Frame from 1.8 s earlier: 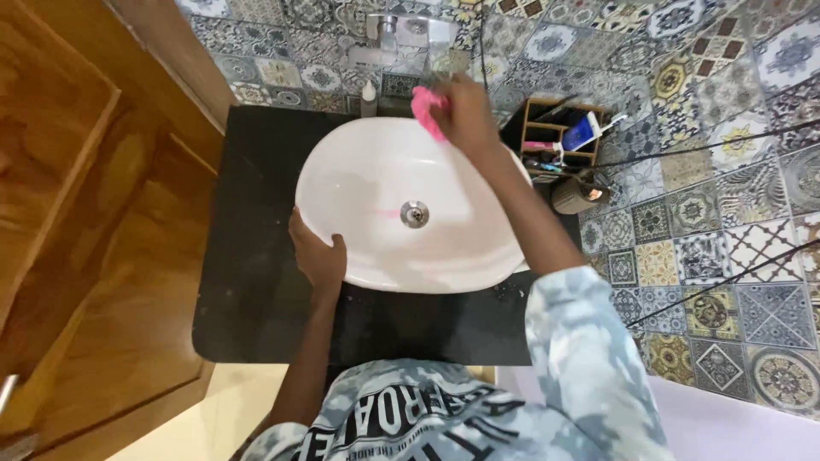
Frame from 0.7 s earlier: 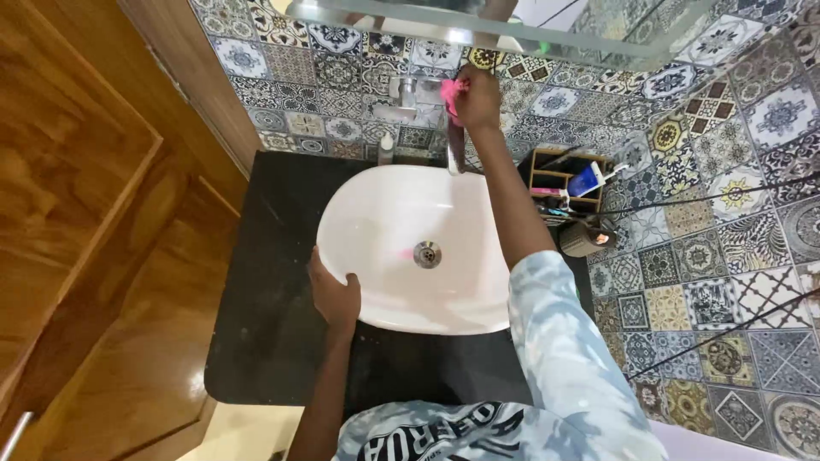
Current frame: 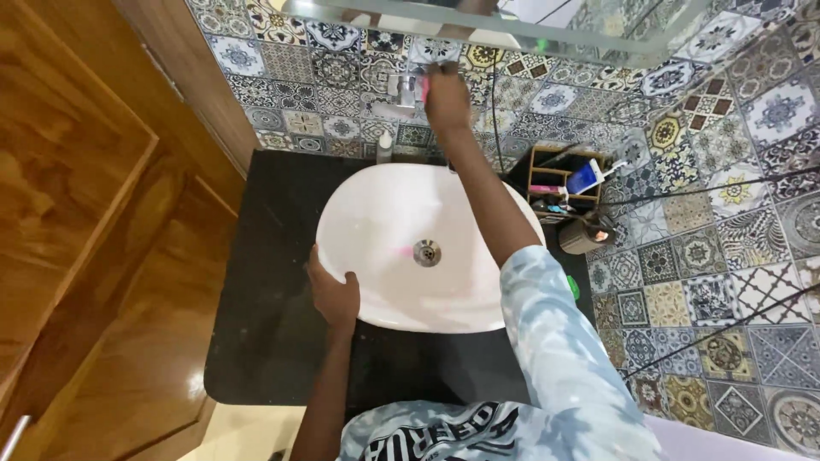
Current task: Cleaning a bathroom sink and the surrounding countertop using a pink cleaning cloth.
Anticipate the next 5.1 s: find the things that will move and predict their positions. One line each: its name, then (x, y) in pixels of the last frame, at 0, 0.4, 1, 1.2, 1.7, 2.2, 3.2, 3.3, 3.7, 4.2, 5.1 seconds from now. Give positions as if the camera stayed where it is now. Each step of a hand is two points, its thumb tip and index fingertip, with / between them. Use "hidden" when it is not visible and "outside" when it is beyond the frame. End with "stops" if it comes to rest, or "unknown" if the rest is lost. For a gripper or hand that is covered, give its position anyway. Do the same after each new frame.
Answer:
pink cleaning cloth: (427, 90) (453, 95) (389, 78) (366, 72) (375, 204) (416, 158) (398, 122) (398, 125) (394, 139) (395, 130) (396, 119)
left hand: (348, 270)/(314, 245) (347, 272)/(313, 245) (345, 265)/(311, 240) (346, 266)/(313, 240) (346, 267)/(311, 240) (353, 265)/(317, 232) (335, 243)/(321, 216) stops
right hand: (430, 77)/(430, 72) (458, 74)/(458, 67) (370, 73)/(362, 62) (377, 78)/(366, 63) (382, 202)/(386, 186) (424, 161)/(425, 151) (396, 125)/(408, 118) (395, 129)/(410, 121) (391, 144)/(402, 130) unknown

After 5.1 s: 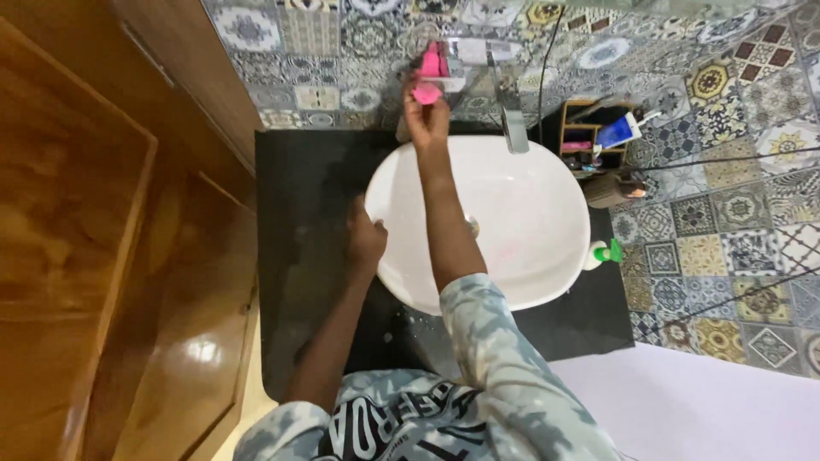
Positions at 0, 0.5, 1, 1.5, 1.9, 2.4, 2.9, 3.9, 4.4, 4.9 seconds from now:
pink cleaning cloth: (430, 74) (473, 67) (444, 75) (430, 98) (442, 101) (408, 94) (523, 122) (507, 141) (495, 99) (521, 123)
right hand: (430, 88)/(429, 70) (475, 72)/(473, 63) (451, 79)/(464, 70) (433, 108)/(446, 90) (442, 94)/(454, 97) (414, 109)/(417, 91) (524, 129)/(526, 109) (511, 141)/(503, 121) (511, 97)/(499, 84) (531, 127)/(531, 109)

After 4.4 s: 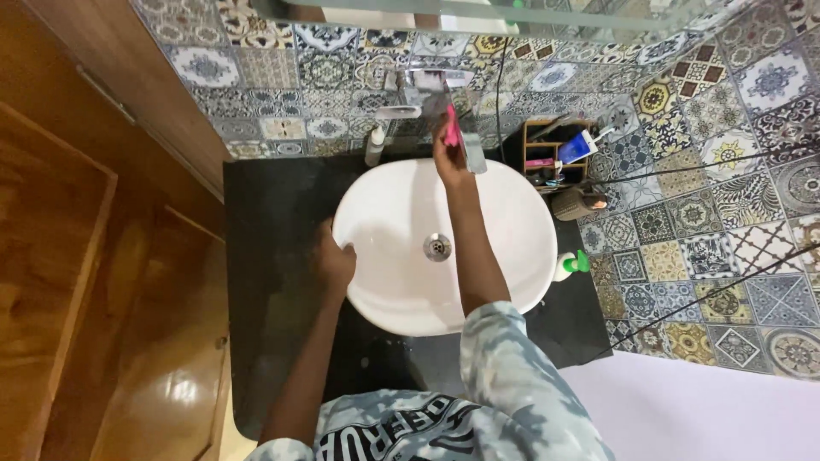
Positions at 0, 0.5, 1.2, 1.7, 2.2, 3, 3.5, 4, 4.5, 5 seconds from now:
pink cleaning cloth: (451, 127) (472, 148) (477, 180) (490, 257) (356, 207) (480, 309) (480, 311) (479, 309) (424, 318) (328, 265)
left hand: (349, 246)/(331, 219) (345, 248)/(329, 221) (347, 248)/(330, 220) (350, 252)/(322, 226) (336, 262)/(320, 252) (367, 304)/(345, 290) (368, 304)/(346, 289) (367, 303)/(346, 291) (374, 307)/(343, 289) (372, 307)/(338, 297)
right hand: (465, 124)/(453, 113) (481, 151)/(480, 135) (487, 186)/(479, 169) (506, 254)/(501, 246) (382, 198)/(381, 195) (486, 297)/(485, 292) (484, 299)/(487, 296) (481, 302)/(483, 293) (428, 311)/(416, 300) (346, 273)/(329, 277)

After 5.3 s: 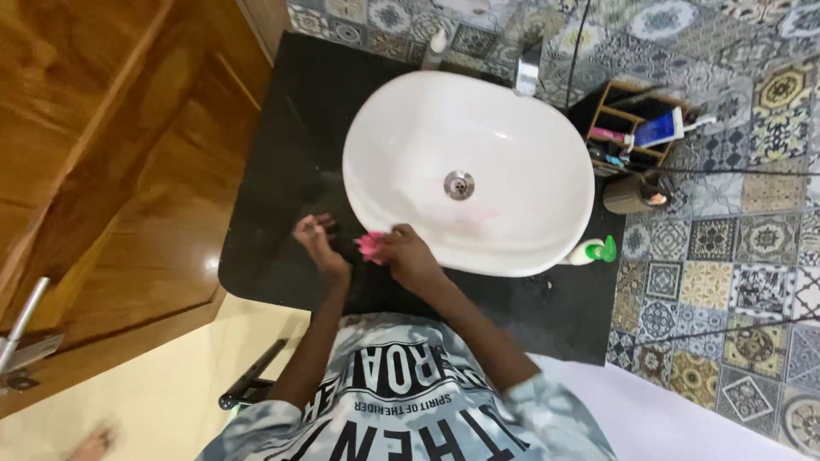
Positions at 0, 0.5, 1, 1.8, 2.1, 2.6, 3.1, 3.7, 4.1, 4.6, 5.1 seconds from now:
pink cleaning cloth: (372, 246) (561, 266) (484, 258) (531, 249) (426, 233) (575, 187) (533, 177) (489, 167) (481, 239) (507, 222) (525, 241)
left hand: (322, 225)/(312, 217) (387, 209)/(391, 196) (410, 205)/(403, 191) (405, 205)/(400, 196) (407, 196)/(399, 194) (406, 192)/(398, 196) (402, 193)/(392, 196) (402, 199)/(392, 211) (397, 199)/(388, 213) stops
right hand: (388, 257)/(371, 253) (554, 292)/(541, 281) (456, 262)/(462, 252) (510, 249)/(510, 239) (395, 235)/(396, 231) (551, 186)/(552, 175) (393, 203)/(387, 194) (473, 176)/(477, 158) (458, 242)/(454, 234) (494, 222)/(497, 219) (500, 241)/(504, 215)

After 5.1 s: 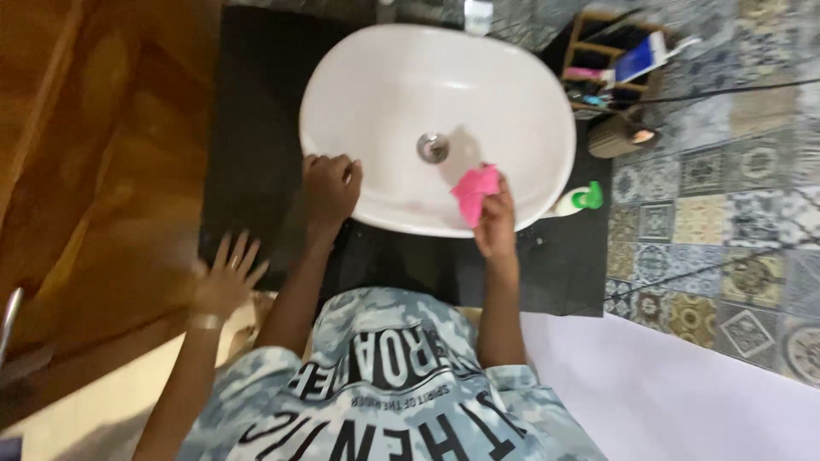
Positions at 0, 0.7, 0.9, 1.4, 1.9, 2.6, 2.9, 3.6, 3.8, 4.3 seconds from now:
pink cleaning cloth: (474, 192) (470, 207) (494, 224) (509, 220) (492, 195) (448, 158) stops
left hand: (358, 160)/(350, 175) (361, 158)/(352, 171) (363, 160)/(352, 171) (417, 45)/outside (425, 15)/outside (418, 59)/(432, 64) (401, 55)/(420, 52) (325, 133)/(310, 113) (314, 120)/(312, 114) (304, 113)/(312, 110)
right hand: (476, 197)/(478, 169) (515, 198)/(493, 185) (523, 207)/(503, 194) (526, 203)/(505, 195) (505, 176)/(489, 170) (447, 72)/(436, 62) (463, 64)/(450, 52) (465, 91)/(452, 80) (407, 91)/(393, 82) (464, 84)/(455, 82)

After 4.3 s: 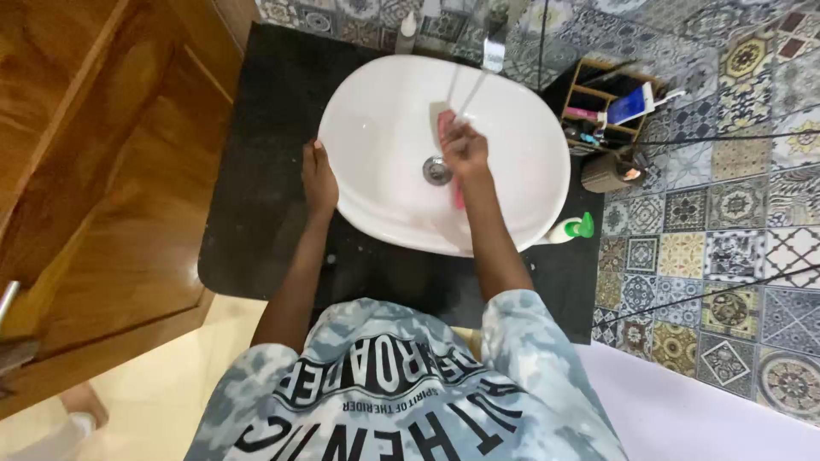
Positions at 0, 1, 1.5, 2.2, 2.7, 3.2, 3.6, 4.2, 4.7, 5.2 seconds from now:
left hand: (317, 145)/(323, 141) (335, 175)/(315, 152) (332, 175)/(315, 152) stops
right hand: (468, 124)/(460, 122) (533, 77)/(521, 69) (477, 123)/(461, 131) (510, 102)/(490, 100) (431, 135)/(426, 143) (489, 35)/(473, 46) (475, 97)/(465, 89) (458, 84)/(446, 60) (512, 85)/(485, 63) (513, 98)/(489, 91)

